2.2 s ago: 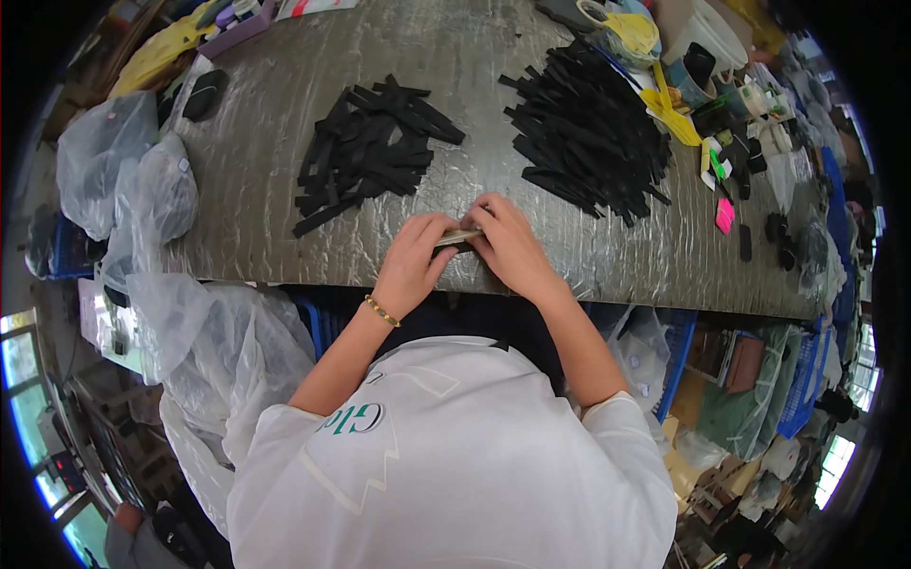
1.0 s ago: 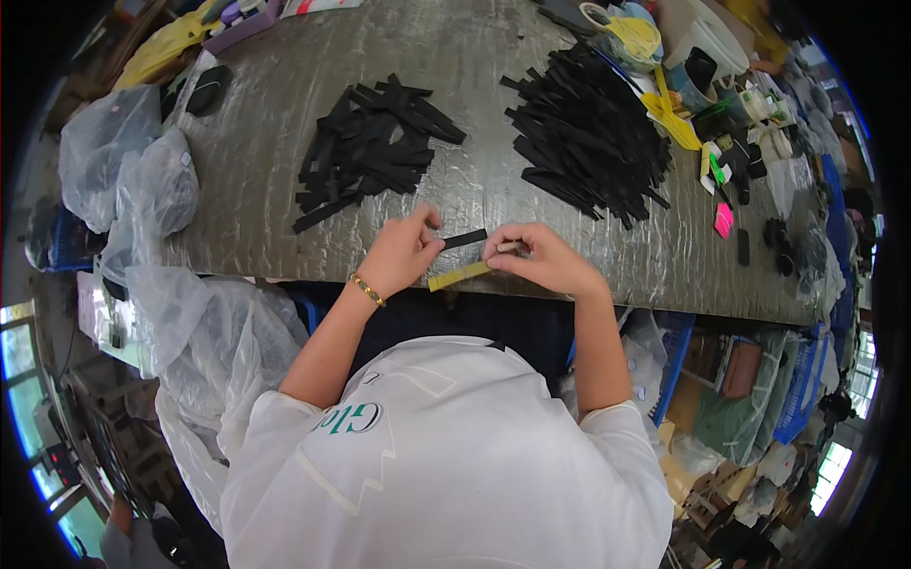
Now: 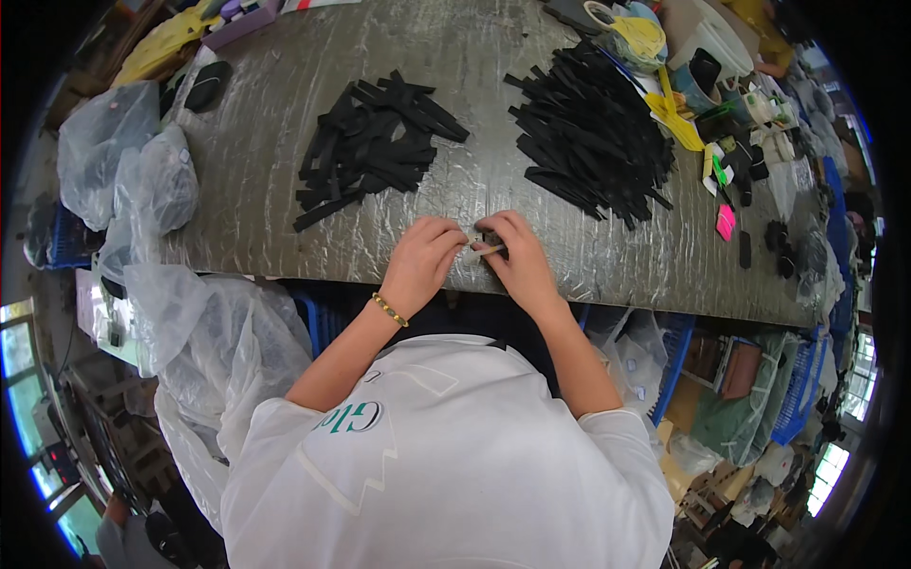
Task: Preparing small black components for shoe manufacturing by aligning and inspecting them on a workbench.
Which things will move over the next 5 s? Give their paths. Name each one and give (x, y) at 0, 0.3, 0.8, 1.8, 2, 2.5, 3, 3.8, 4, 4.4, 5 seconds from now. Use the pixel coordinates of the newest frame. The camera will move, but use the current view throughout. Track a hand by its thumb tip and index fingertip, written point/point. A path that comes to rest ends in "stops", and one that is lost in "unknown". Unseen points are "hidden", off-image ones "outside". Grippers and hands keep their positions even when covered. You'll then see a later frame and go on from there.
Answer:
yellow template strip: (467, 240) (470, 240) (470, 239) (470, 239) (470, 239) (476, 238) (474, 238) (464, 235) (460, 235) (449, 226) (438, 230)
thin marking pen: (490, 250) (498, 265) (519, 241) (530, 239) (531, 239) (529, 236) (522, 236) (496, 237) (477, 242) (480, 230) (493, 241)
curved black strip: (477, 238) (483, 238) (482, 240) hidden hidden hidden hidden hidden hidden (454, 238) (466, 236)
left hand: (455, 251)/(460, 241) (453, 254)/(465, 243) (455, 255)/(471, 242) (453, 257)/(469, 242) (454, 256)/(470, 241) (454, 255)/(472, 242) (456, 254)/(473, 241) (444, 245)/(467, 199) (446, 245)/(467, 203) (436, 235)/(445, 213) (426, 246)/(426, 236)
right hand: (480, 249)/(484, 232) (486, 254)/(494, 243) (497, 247)/(506, 235) (538, 217)/(511, 231) (539, 216)/(512, 231) (503, 228)/(496, 236) (494, 233)/(495, 236) (469, 238)/(469, 237) (480, 239)/(476, 231) (485, 235)/(481, 218) (496, 242)/(495, 230)

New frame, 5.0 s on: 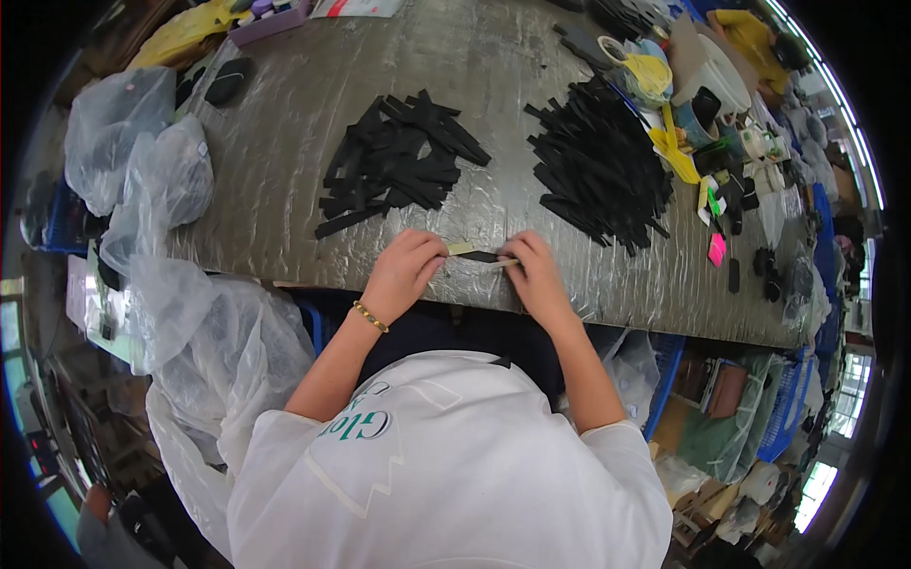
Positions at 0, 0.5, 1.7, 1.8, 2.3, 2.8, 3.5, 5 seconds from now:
yellow template strip: (454, 249) (445, 256) (484, 264) (484, 263) (491, 263) (496, 265) (494, 263) (412, 226)
thin marking pen: (504, 263) (457, 216) (501, 286) (503, 282) (516, 284) (548, 264) (540, 267) (510, 284)
curved black strip: (481, 256) (572, 237) stops
black strip: hidden (440, 202) (498, 264) (498, 264) (513, 264) (517, 265) (511, 265) (492, 249)
left hand: (441, 264)/(443, 254) (438, 265)/(437, 252) (471, 275)/(479, 264) (471, 278)/(479, 267) (469, 281)/(488, 268) (471, 283)/(493, 268) (473, 283)/(496, 269) (405, 242)/(405, 232)
right hand: (507, 264)/(507, 253) (452, 219)/(456, 203) (496, 282)/(499, 267) (498, 277)/(504, 261) (504, 276)/(515, 270) (540, 258)/(536, 262) (519, 263)/(518, 265) (521, 274)/(519, 254)

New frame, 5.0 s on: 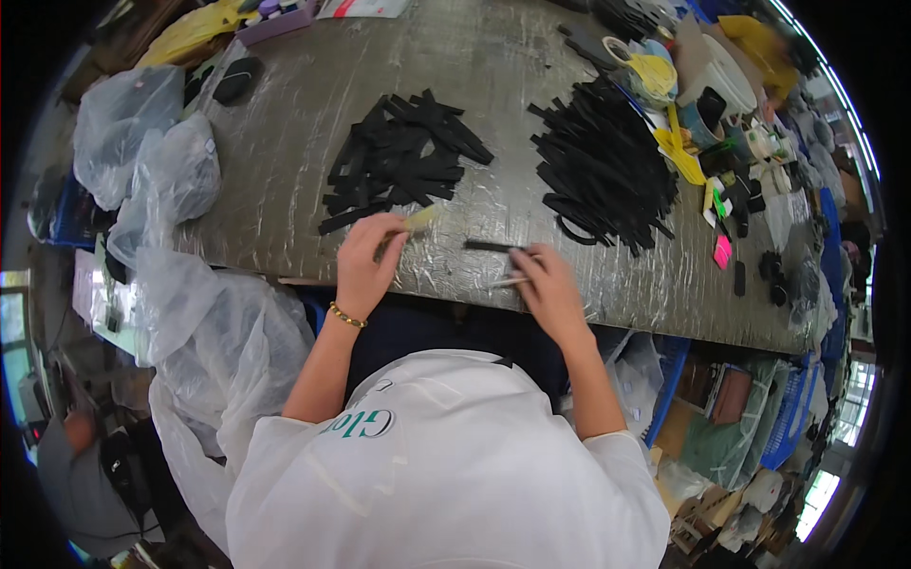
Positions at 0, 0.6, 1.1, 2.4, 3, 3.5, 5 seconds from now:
yellow template strip: (411, 223) (427, 230) (482, 260) (488, 258) (484, 259) (491, 257) (478, 261)
thin marking pen: (510, 282) (488, 275) (512, 276) (538, 262) (515, 265) (505, 263) (496, 301)
black strip: (491, 246) (547, 216) (547, 216) (547, 216) (547, 216) (547, 216) hidden
black strip: hidden (475, 234) (504, 260) (505, 261) (506, 256) (507, 252) (534, 209)
left hand: (405, 240)/(405, 230) (412, 245)/(411, 234) (460, 272)/(471, 263) (469, 279)/(492, 264) (467, 271)/(495, 236) (469, 269)/(491, 242) (458, 277)/(466, 267)
right hand: (521, 272)/(519, 252) (490, 260)/(488, 239) (502, 272)/(510, 263) (518, 255)/(518, 260) (495, 262)/(495, 259) (516, 267)/(515, 251) (505, 287)/(500, 270)

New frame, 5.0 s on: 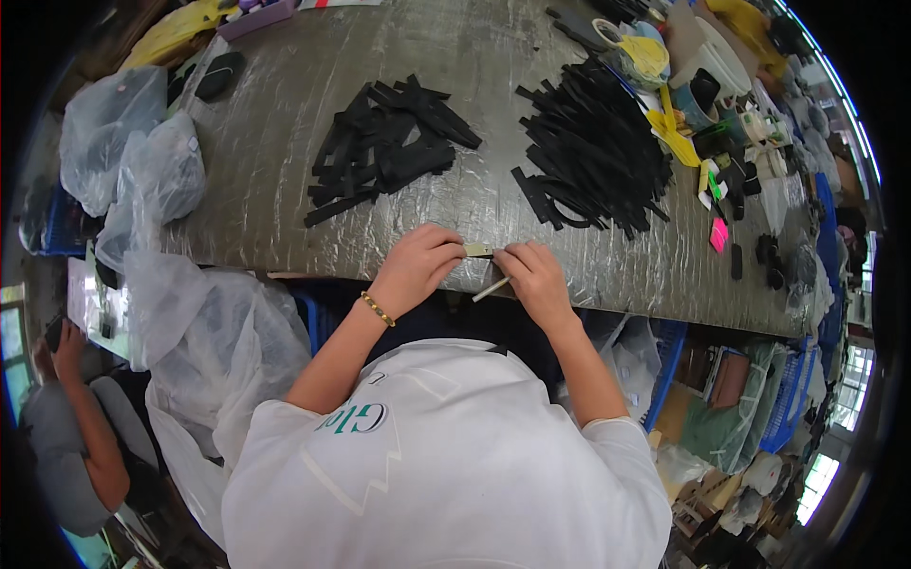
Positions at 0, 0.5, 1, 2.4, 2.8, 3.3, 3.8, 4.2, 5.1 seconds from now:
yellow template strip: (473, 249) (479, 252) (482, 253) hidden (484, 251) (485, 251) (480, 239) (371, 185) (395, 196)
thin marking pen: (491, 289) (505, 272) (533, 252) (501, 255) (529, 253) (525, 252) (501, 240) (492, 276) (477, 251)
black strip: (487, 256) (498, 253) (498, 255) hidden hidden hidden (481, 251) (473, 242) (529, 204)
left hand: (452, 265)/(460, 255) (457, 270)/(471, 258) (456, 273)/(481, 258) (465, 263)/(484, 235) (462, 268)/(490, 257) (462, 268)/(488, 255) (460, 254)/(464, 243) (364, 207)/(360, 198) (386, 219)/(384, 208)
right hand: (501, 274)/(495, 257) (496, 266)/(505, 260) (526, 245)/(516, 250) (482, 254)/(483, 254) (506, 249)/(506, 254) (509, 249)/(508, 249) (506, 246)/(499, 230) (499, 268)/(496, 249) (483, 239)/(476, 217)

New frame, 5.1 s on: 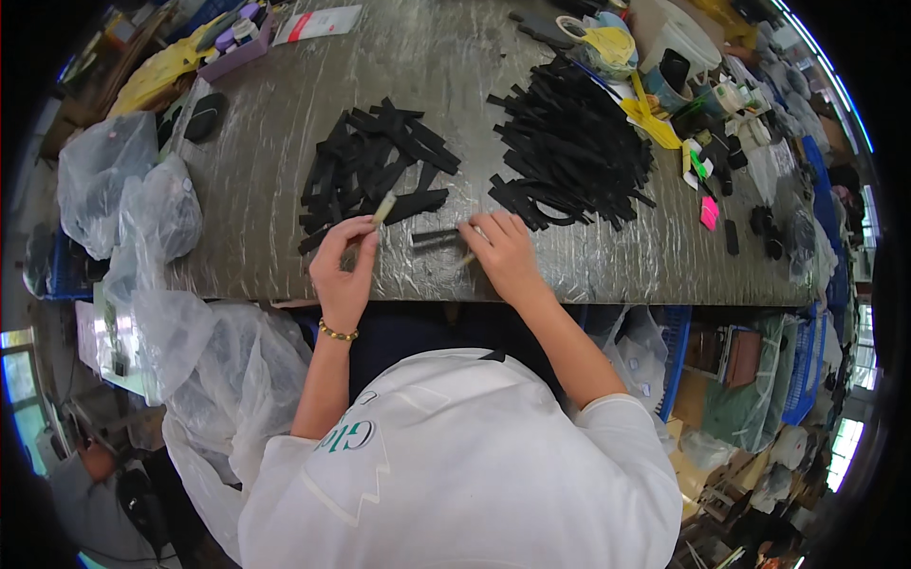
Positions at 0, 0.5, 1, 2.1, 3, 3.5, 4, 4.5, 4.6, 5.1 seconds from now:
yellow template strip: (380, 215) (464, 258) (472, 261) (475, 260) (467, 262) (476, 258) (401, 225) (388, 223) (390, 222) (423, 225)
thin marking pen: (467, 259) (488, 271) (496, 274) (522, 259) (501, 263) (493, 265) (501, 270) (431, 227) (433, 232) (497, 261)
black strip: (437, 235) (478, 255) (492, 257) (490, 259) (491, 254) (491, 251) (481, 235) (508, 210) stops
black strip: hidden hidden hidden hidden hidden hidden hidden (415, 206) (420, 207) (458, 235)
black strip: hidden hidden hidden hidden hidden hidden hidden (410, 197) (416, 197) (461, 225)
left hand: (374, 238)/(371, 227) (452, 277)/(454, 266) (450, 282)/(465, 266) (461, 284)/(481, 265) (460, 271)/(474, 229) (463, 270)/(472, 243) (392, 245)/(389, 235) (378, 243)/(373, 233) (380, 242)/(374, 232) (413, 244)/(409, 233)
right hand: (472, 247)/(462, 227) (486, 269)/(484, 249) (490, 272)/(500, 261) (503, 260)/(503, 258) (479, 264)/(479, 261) (502, 267)/(495, 248) (503, 258)/(505, 240) (439, 216)/(433, 199) (442, 219)/(437, 202) (487, 243)/(487, 233)

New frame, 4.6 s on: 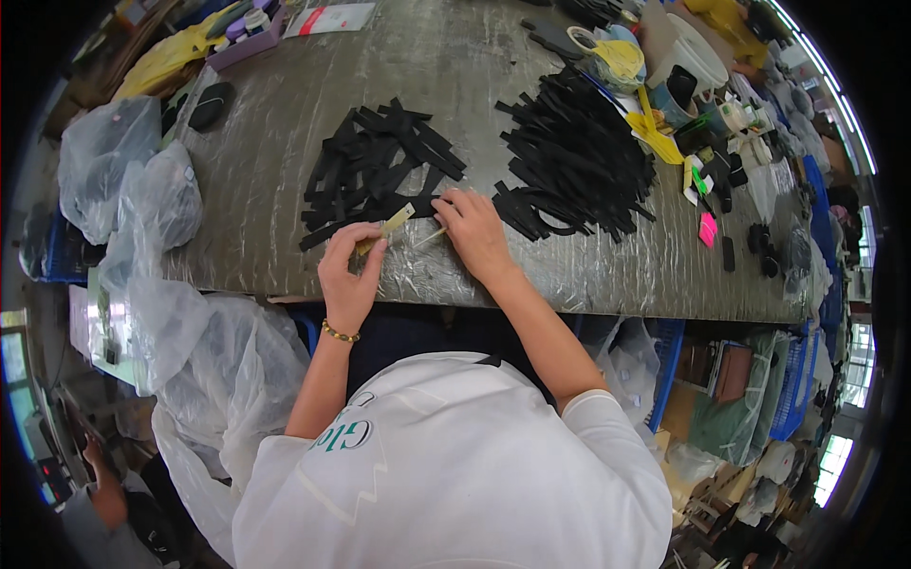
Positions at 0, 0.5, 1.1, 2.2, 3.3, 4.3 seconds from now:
yellow template strip: (391, 225) (424, 229) (446, 241) (483, 267) stops
thin marking pen: (433, 236) (495, 269) (493, 292) (506, 284) (529, 268) (494, 274)
black strip: (421, 211) (458, 240) (462, 259) (499, 267) stops
black strip: (417, 201) (463, 231) stops
left hand: (380, 244)/(375, 234) (413, 248)/(409, 237) (432, 259)/(431, 250) (462, 284)/(477, 272) (467, 285)/(488, 275) (469, 275)/(481, 250)
right hand: (442, 224)/(438, 207) (486, 250)/(487, 240) (493, 270)/(492, 253) (497, 278)/(505, 274) (511, 265)/(509, 266) (506, 279)/(502, 262)

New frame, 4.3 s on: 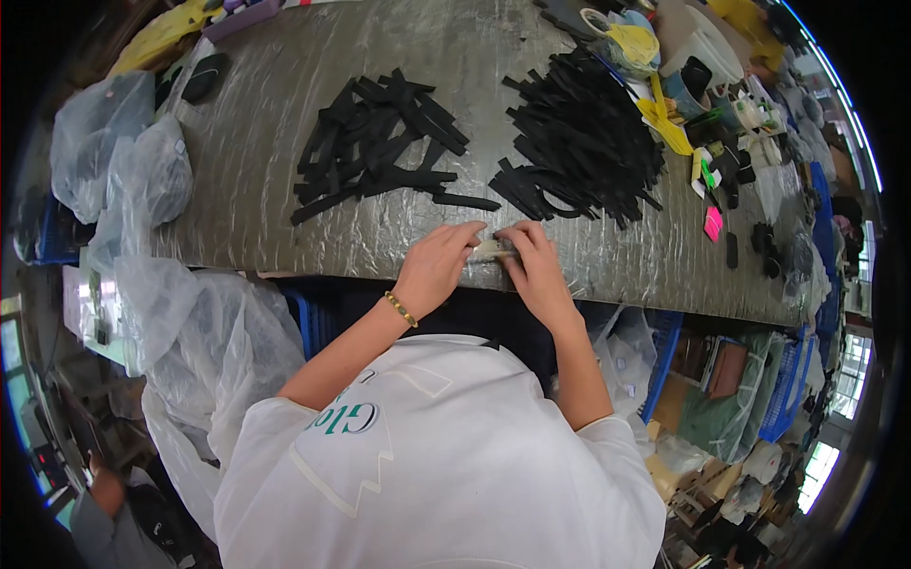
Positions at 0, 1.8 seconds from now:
thin marking pen: (495, 255) (500, 273)
black strip: (501, 242) (542, 223)
left hand: (469, 254)/(482, 229) (454, 266)/(466, 255)

